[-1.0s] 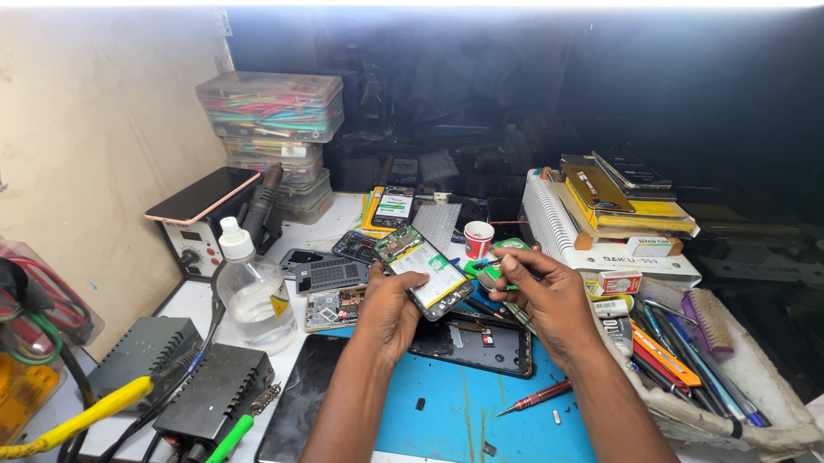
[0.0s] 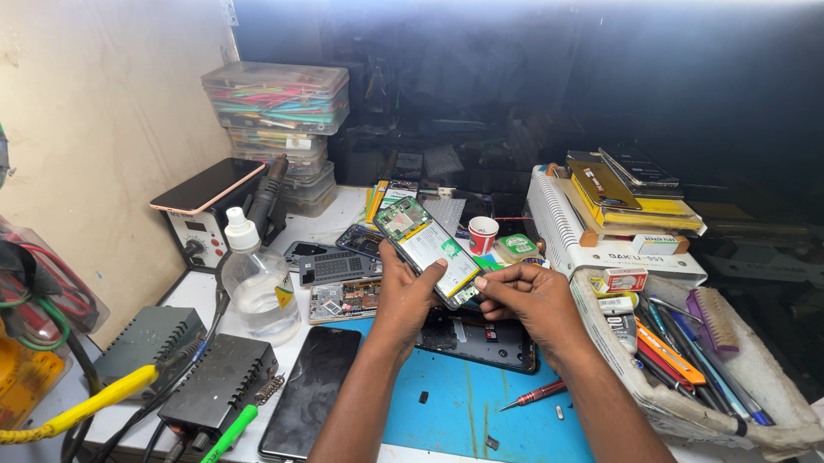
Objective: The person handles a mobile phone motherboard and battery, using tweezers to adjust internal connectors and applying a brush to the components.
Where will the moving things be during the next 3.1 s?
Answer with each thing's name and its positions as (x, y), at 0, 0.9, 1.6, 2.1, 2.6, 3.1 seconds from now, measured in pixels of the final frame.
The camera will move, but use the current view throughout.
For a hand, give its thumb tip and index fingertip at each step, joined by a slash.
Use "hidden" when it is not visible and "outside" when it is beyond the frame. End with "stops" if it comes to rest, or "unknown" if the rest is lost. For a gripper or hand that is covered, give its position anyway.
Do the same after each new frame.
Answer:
left hand: (443, 261)/(416, 238) (473, 295)/(426, 242) (472, 297)/(424, 241) (469, 296)/(426, 244) (471, 298)/(418, 238) (465, 278)/(419, 234)
right hand: (485, 284)/(486, 280) (486, 276)/(496, 270) (489, 276)/(493, 265) (485, 275)/(490, 265) (482, 282)/(483, 275) (489, 281)/(485, 280)

